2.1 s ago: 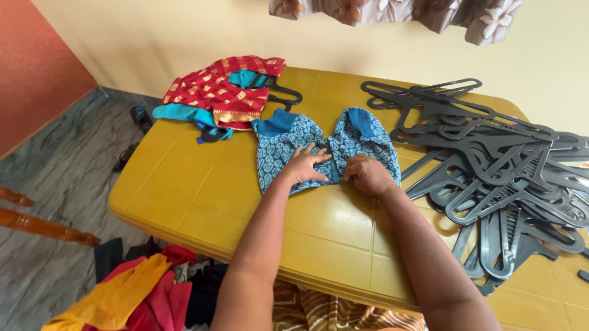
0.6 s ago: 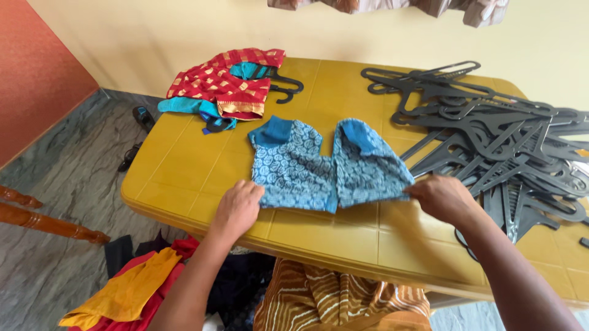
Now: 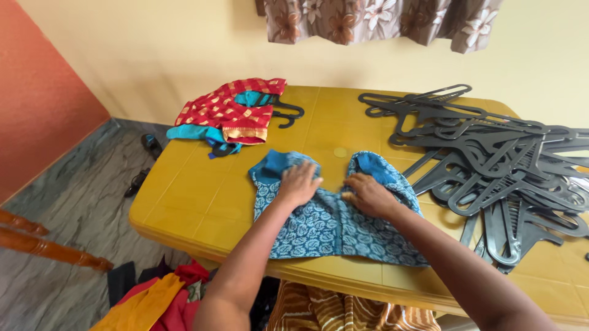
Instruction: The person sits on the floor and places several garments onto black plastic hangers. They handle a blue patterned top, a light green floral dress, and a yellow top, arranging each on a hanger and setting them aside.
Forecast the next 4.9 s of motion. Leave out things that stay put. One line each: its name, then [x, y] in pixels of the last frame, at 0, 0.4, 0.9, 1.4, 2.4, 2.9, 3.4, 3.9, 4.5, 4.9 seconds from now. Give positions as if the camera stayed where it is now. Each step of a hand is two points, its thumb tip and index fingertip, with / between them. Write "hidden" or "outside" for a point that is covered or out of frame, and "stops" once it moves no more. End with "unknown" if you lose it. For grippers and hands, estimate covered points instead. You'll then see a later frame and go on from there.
black plastic hanger: [420, 107] [420, 107] [420, 107] [420, 107] [404, 110] [366, 122] [362, 123] [383, 133] [379, 142] [380, 139]
left hand: [323, 178]/[315, 163] [318, 183]/[300, 166] [309, 158]/[291, 151] [311, 158]/[296, 150] [308, 159]/[298, 156] [320, 141]/[316, 139] [303, 143]/[305, 143] [306, 160]/[297, 158] [299, 159]/[297, 162] [299, 154]/[296, 156]
right hand: [342, 195]/[344, 180] [382, 166]/[392, 150] [391, 156]/[394, 151] [428, 143]/[434, 138] [400, 113]/[408, 118] [377, 93]/[377, 81] [405, 131]/[405, 125] [414, 148]/[410, 147] stops

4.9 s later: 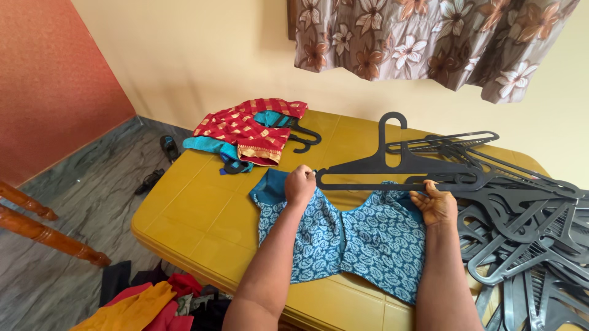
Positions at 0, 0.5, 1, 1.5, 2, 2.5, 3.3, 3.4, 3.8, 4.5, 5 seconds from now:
black plastic hanger: [399, 168] [392, 171] [364, 172] [329, 175] [333, 172] [331, 164] [332, 165] [333, 164] [338, 171] [338, 174] [343, 176]
left hand: [314, 171]/[310, 173] [314, 170]/[311, 172] [319, 169]/[315, 172] [321, 166]/[318, 168] [316, 167]/[305, 158] [312, 163]/[302, 160] [315, 163]/[304, 160] [315, 164]/[305, 161] [317, 168]/[307, 163] [320, 168]/[311, 164] [325, 171]/[316, 166]
right hand: [431, 183]/[427, 182] [429, 183]/[425, 182] [398, 184]/[395, 182] [360, 192]/[360, 186] [362, 192]/[362, 188] [389, 185]/[393, 184] [367, 191]/[387, 191] [358, 195]/[385, 192] [412, 187]/[410, 187] [429, 182]/[429, 183] [425, 178]/[425, 174]

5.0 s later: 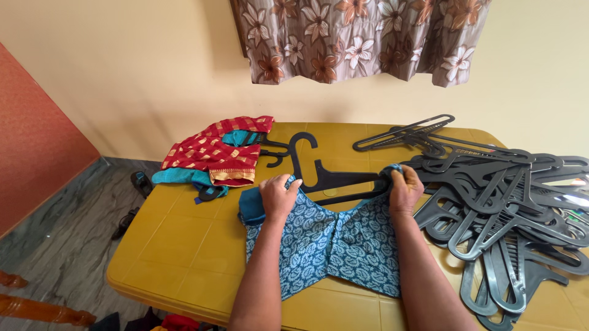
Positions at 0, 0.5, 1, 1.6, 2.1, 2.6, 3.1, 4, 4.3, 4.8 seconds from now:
blue patterned top: [333, 236] [330, 234] [332, 231] [328, 233] [321, 232] [308, 229] [320, 199] [327, 193] [301, 185] [326, 208]
black plastic hanger: [316, 185] [314, 182] [314, 178] [320, 181] [337, 177] [333, 165] [341, 138] [348, 134] [299, 145] [325, 158]
left hand: [299, 181]/[290, 177] [297, 177]/[288, 175] [296, 174]/[288, 174] [307, 176]/[296, 172] [311, 183]/[298, 161] [278, 170]/[265, 131] [295, 221]/[238, 193] [280, 201]/[271, 192] [343, 203]/[315, 162] [305, 192]/[308, 160]
right hand: [395, 171]/[395, 167] [391, 167]/[395, 163] [399, 164]/[398, 154] [332, 161]/[337, 146] [385, 180]/[388, 171] [391, 169]/[397, 154] [398, 151]/[398, 131] [391, 163]/[394, 135] [337, 195]/[338, 164] [347, 185]/[341, 173]

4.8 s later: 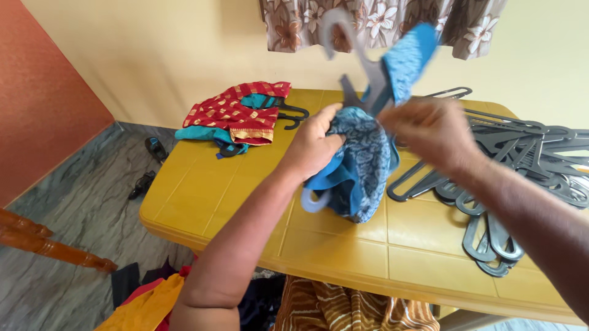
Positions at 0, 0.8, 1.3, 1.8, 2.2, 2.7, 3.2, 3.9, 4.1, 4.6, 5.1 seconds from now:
blue patterned top: [364, 152] [406, 188] [386, 188] [384, 189] [385, 178] [367, 133] [243, 79] [238, 107] stops
black plastic hanger: [366, 103] [391, 132] [371, 150] [367, 153] [379, 131] [365, 78] [240, 15] [272, 94] stops
left hand: [345, 136]/[349, 106] [343, 123]/[354, 98] [350, 105]/[344, 96] [344, 134]/[348, 119] [337, 100]/[309, 59] [277, 144]/[274, 149] [297, 160]/[294, 163] [296, 159]/[294, 164] [296, 161]/[292, 164] [290, 158]/[285, 162] [287, 159]/[280, 162]
right hand: [387, 127]/[381, 118] [437, 123]/[436, 103] [415, 143]/[412, 124] [406, 147]/[408, 131] [414, 133]/[414, 114] [398, 77]/[408, 57] [297, 69]/[300, 61] [270, 106]/[270, 103] [278, 109]/[274, 107] [326, 149]/[324, 146] [408, 159]/[412, 145]

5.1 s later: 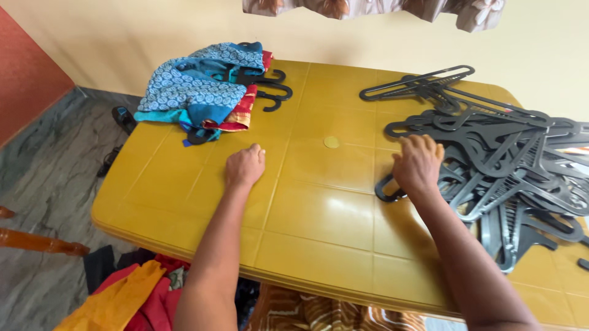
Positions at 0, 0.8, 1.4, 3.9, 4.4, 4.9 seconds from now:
black plastic hanger: [456, 134] [453, 126] [341, 159] hidden [355, 166] [351, 152]
light green floral dress: hidden hidden hidden [210, 265] [190, 275] [198, 301]
left hand: [261, 150]/[254, 153] [261, 156]/[255, 153] [271, 177]/[260, 157] [215, 300]/[213, 300] [186, 288]/[185, 291] [121, 324]/[125, 323]
right hand: [395, 157]/[400, 141] [476, 161]/[473, 164] [356, 190]/[352, 173] unknown

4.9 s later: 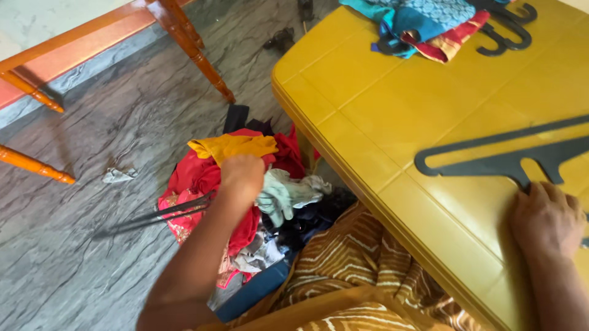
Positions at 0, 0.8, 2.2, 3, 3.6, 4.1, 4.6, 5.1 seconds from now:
black plastic hanger: [520, 156] [499, 168] [477, 162] hidden hidden [471, 172] [588, 171] outside
black plastic hanger: [166, 214] [524, 40] hidden hidden hidden hidden hidden hidden
light green floral dress: [287, 193] [287, 193] [287, 193] [287, 193] [287, 193] [291, 192] [297, 182] [247, 160]
left hand: [256, 171]/[257, 173] [423, 107]/[428, 85] [372, 79]/[366, 68] [257, 196]/[253, 194] [261, 198]/[256, 194] [284, 185]/[277, 186] [289, 169]/[291, 171] [211, 133]/[215, 112]
right hand: [522, 188]/[532, 189] [513, 211]/[513, 210] [505, 197]/[510, 189] unknown

